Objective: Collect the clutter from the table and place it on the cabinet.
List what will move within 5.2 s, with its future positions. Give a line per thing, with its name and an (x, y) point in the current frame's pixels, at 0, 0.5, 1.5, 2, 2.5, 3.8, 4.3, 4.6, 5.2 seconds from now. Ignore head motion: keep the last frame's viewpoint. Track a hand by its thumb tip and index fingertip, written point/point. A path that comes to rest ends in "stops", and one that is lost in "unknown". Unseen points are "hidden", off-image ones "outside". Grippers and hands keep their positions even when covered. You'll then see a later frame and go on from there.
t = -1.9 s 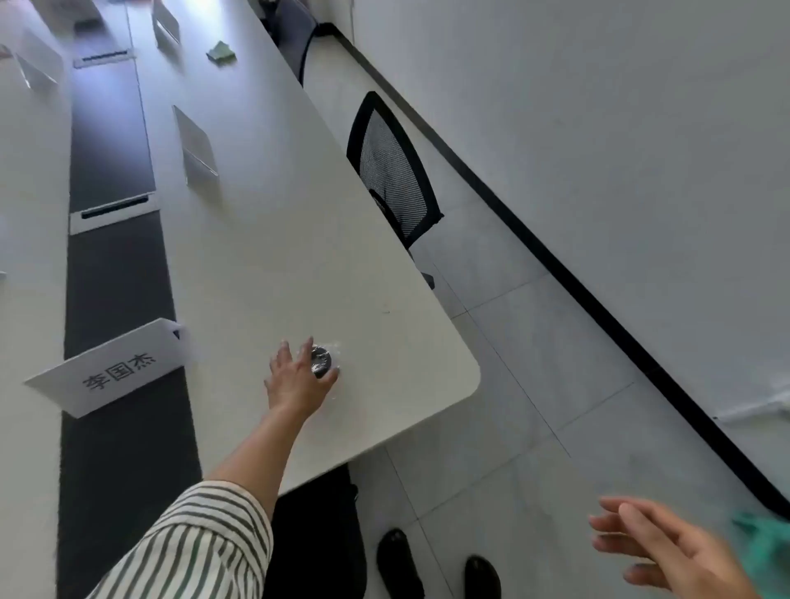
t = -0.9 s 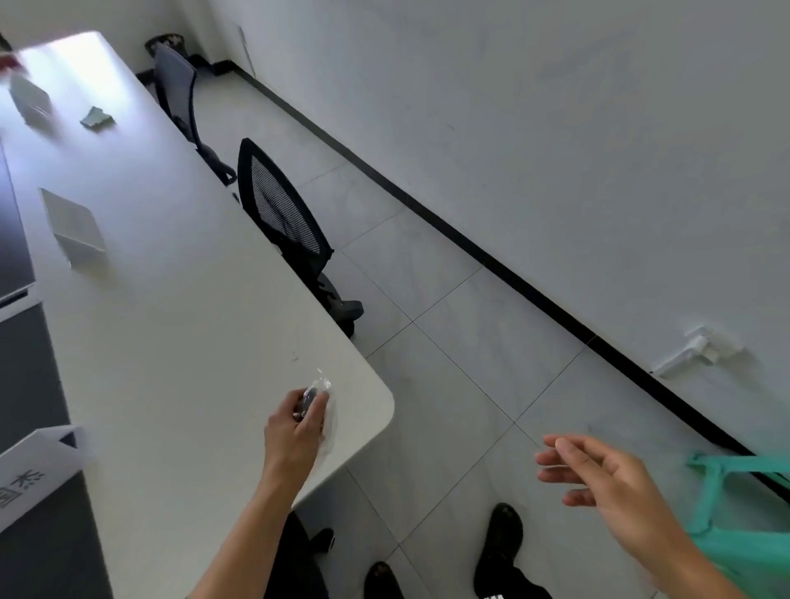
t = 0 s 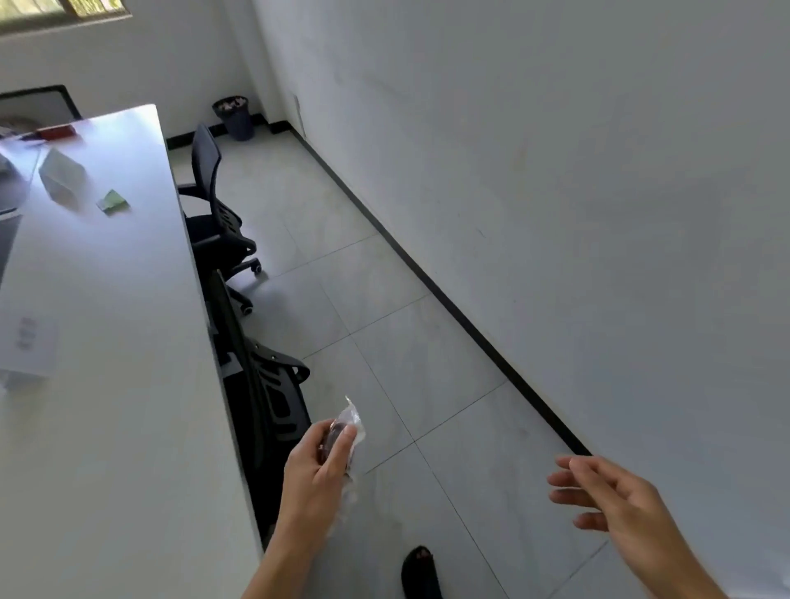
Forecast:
clear plastic bag with dark coiled item: (343, 451) (344, 270) (189, 179) (139, 161) (69, 187) (69, 157) (164, 104) (192, 89) (187, 52)
yellow sticky note pad with green side: (112, 201) (112, 201) (112, 201) (112, 201) (112, 201) (144, 135) (250, 89) (278, 75) (253, 41)
left hand: (352, 426)/(359, 433) (347, 258)/(352, 259) (179, 167)/(181, 166) (127, 154)/(126, 153) (56, 183)/(57, 181) (61, 151)/(61, 148) (162, 97)/(164, 95) (192, 81)/(196, 83) (188, 45)/(190, 46)
right hand: (572, 462)/(553, 466) (511, 265)/(500, 271) (288, 137)/(284, 140) (195, 124)/(193, 129) (99, 164)/(101, 168) (125, 132)/(131, 140) (238, 85)/(236, 85) (266, 69)/(266, 72) (241, 35)/(243, 40)

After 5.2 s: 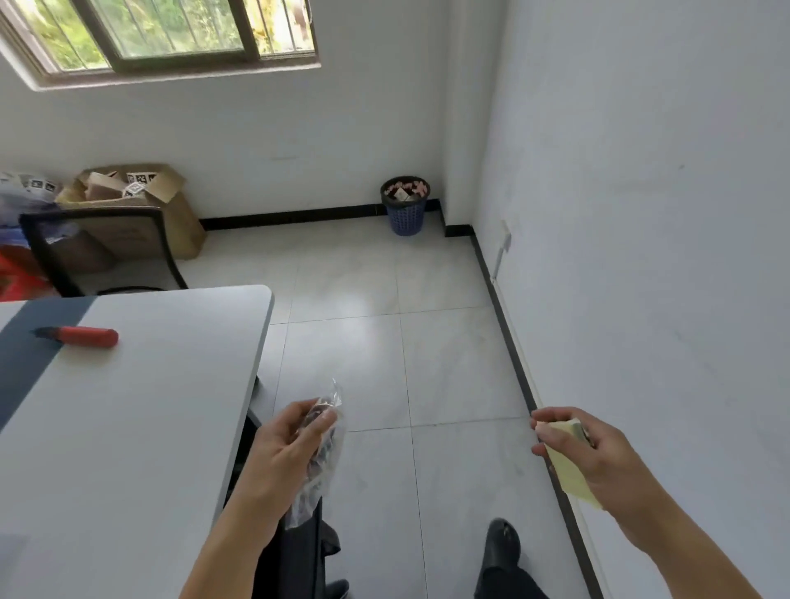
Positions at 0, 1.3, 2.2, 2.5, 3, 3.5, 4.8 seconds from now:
clear plastic bag with dark coiled item: (317, 451) (131, 270) (82, 310) (84, 359) (83, 389) (136, 337) (618, 485)
yellow sticky note pad with green side: (570, 463) (231, 218) (63, 304) (78, 349) (105, 372) (148, 321) (579, 484)
red hand pump with black nozzle: (79, 336) (79, 336) (79, 336) (68, 334) (69, 355) (124, 316) (356, 498)
left hand: (332, 416)/(341, 408) (115, 257)/(118, 260) (33, 303)/(60, 311) (68, 354)/(62, 354) (92, 376)/(68, 393) (142, 325)/(119, 340) (590, 485)/(622, 519)
right hand: (535, 431)/(527, 425) (204, 213)/(201, 220) (48, 307)/(41, 306) (75, 329)/(69, 332) (66, 351)/(53, 341) (121, 299)/(93, 294) (400, 485)/(383, 510)

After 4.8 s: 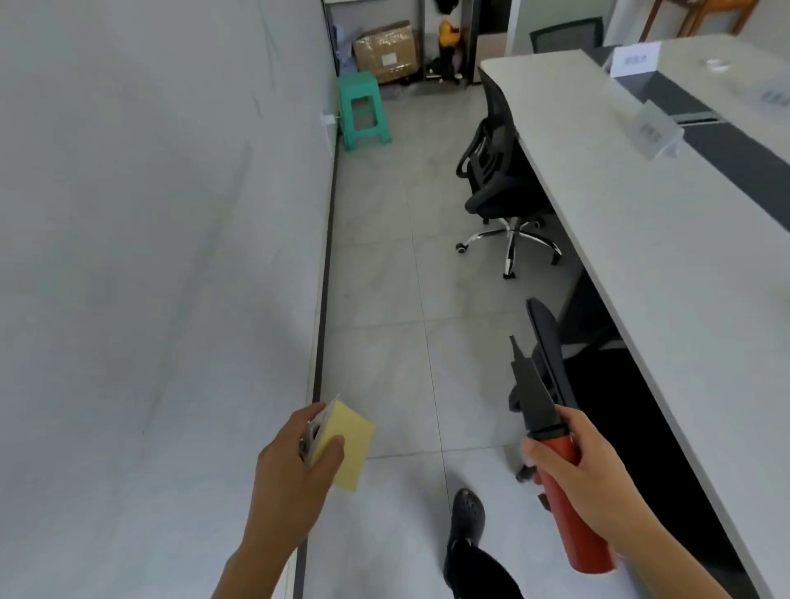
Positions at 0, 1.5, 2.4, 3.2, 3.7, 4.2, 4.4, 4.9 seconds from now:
clear plastic bag with dark coiled item: (314, 435) (336, 30) outside outside outside outside outside outside
yellow sticky note pad with green side: (344, 445) (347, 28) outside outside outside outside outside outside
red hand pump with black nozzle: (558, 457) (424, 53) (413, 13) outside outside outside outside outside
left hand: (337, 438)/(327, 406) (345, 52)/(342, 38) (360, 7)/(359, 1) outside outside outside outside outside
right hand: (521, 446)/(535, 420) (408, 44)/(414, 40) (403, 7)/(407, 4) outside outside outside outside outside

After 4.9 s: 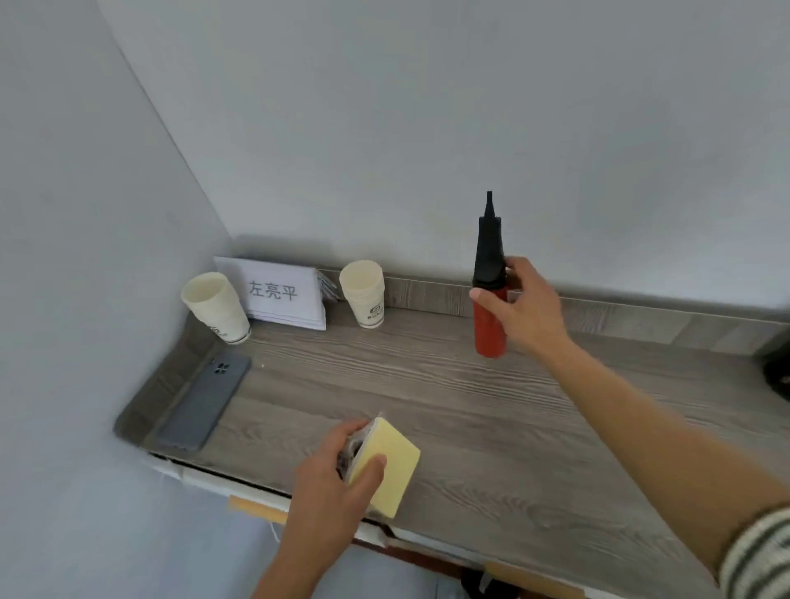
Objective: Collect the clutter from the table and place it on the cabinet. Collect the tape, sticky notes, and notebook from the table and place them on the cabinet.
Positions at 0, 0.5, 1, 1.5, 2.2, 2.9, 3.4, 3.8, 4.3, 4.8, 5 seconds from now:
clear plastic bag with dark coiled item: (353, 451) (367, 373) (459, 351) (526, 338) (518, 328) (511, 337) hidden hidden hidden hidden hidden
yellow sticky note pad with green side: (386, 467) (398, 382) (494, 338) (594, 349) (578, 338) (579, 348) hidden hidden hidden hidden hidden
red hand pump with black nozzle: (490, 287) (467, 283) (465, 284) (465, 284) (465, 284) (465, 284) hidden hidden hidden hidden hidden
left hand: (382, 459)/(377, 428) (392, 392)/(388, 367) (470, 333)/(474, 328) (534, 380)/(522, 344) (512, 367)/(516, 337) (505, 433)/(517, 439) outside unknown
right hand: (471, 291)/(490, 264) (453, 303)/(473, 268) (503, 363)/(507, 362) (606, 355)/(605, 352) (566, 366)/(561, 346) outside unknown

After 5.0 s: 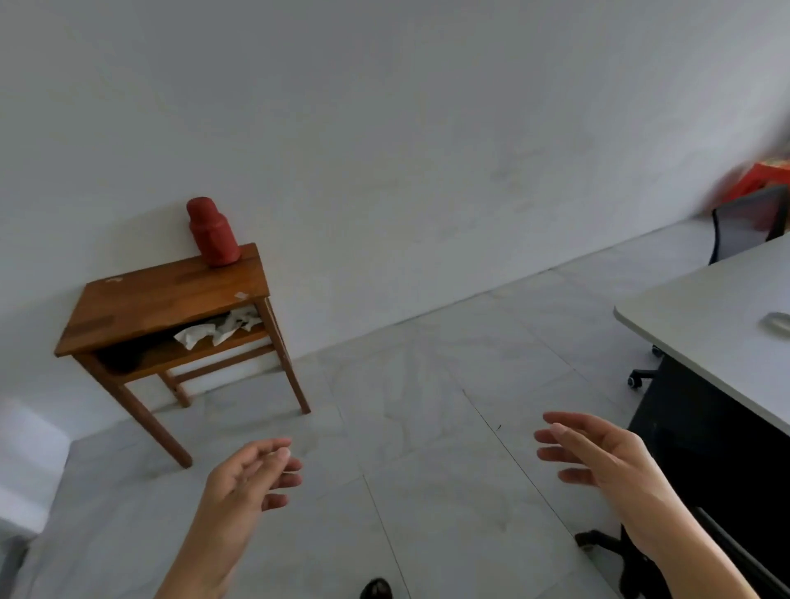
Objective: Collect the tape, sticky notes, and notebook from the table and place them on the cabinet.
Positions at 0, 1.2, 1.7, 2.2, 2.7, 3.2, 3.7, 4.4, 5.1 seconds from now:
white tape roll: (780, 324) (780, 324) (780, 324) (780, 324) (780, 324) (786, 317) (761, 297) (740, 222) hidden
left hand: (280, 448)/(292, 443) (442, 184)/(446, 184) (519, 168)/(521, 169) (605, 171)/(607, 173) (716, 176)/(718, 179) (762, 199)/(765, 202) (780, 200)/(783, 204) (763, 178)/(764, 186) (659, 145)/(661, 146)
right hand: (555, 427)/(542, 418) (539, 192)/(538, 188) (611, 192)/(609, 193) (688, 198)/(685, 199) (764, 221)/(763, 222) (767, 304)/outside (783, 303)/outside (765, 199)/(769, 198) (691, 174)/(691, 176)

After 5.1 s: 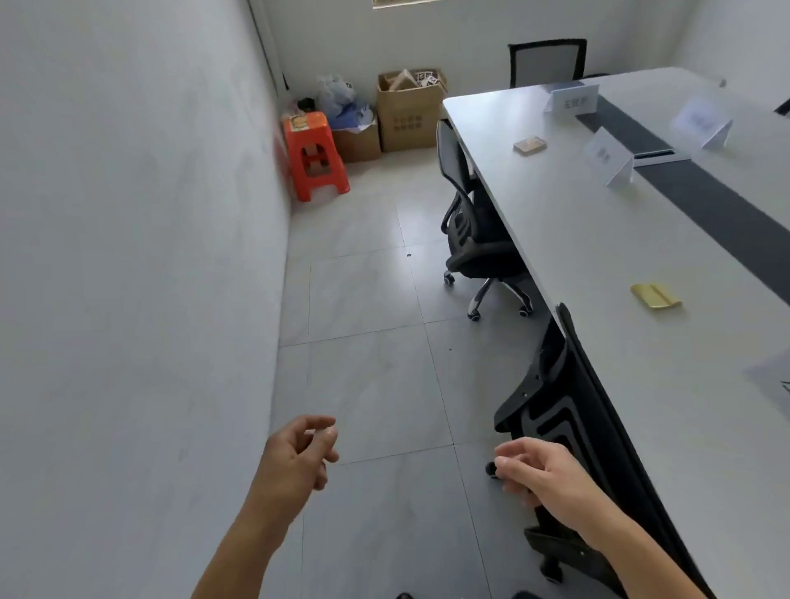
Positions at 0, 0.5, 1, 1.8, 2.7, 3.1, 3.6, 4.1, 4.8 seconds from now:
white tape roll: hidden hidden (367, 238) (492, 184) (495, 162) (420, 141) (356, 123) (359, 97) (401, 59)
creased yellow sticky note pad: (655, 295) (655, 295) (655, 295) (654, 293) (550, 178) (435, 138) (366, 130) (374, 92) (407, 65)
left hand: (332, 428)/(340, 423) (339, 291)/(345, 291) (382, 192)/(387, 193) (517, 148)/(521, 151) (517, 122)/(519, 127) (433, 100)/(436, 100) (353, 85)/(361, 88) (359, 56)/(365, 63) (398, 35)/(404, 25)
right hand: (496, 461)/(493, 457) (468, 320)/(467, 320) (484, 214)/(483, 215) (633, 257)/(639, 268) (540, 145)/(568, 133) (422, 112)/(440, 93) (369, 106)/(370, 103) (378, 73)/(378, 71) (407, 31)/(406, 41)

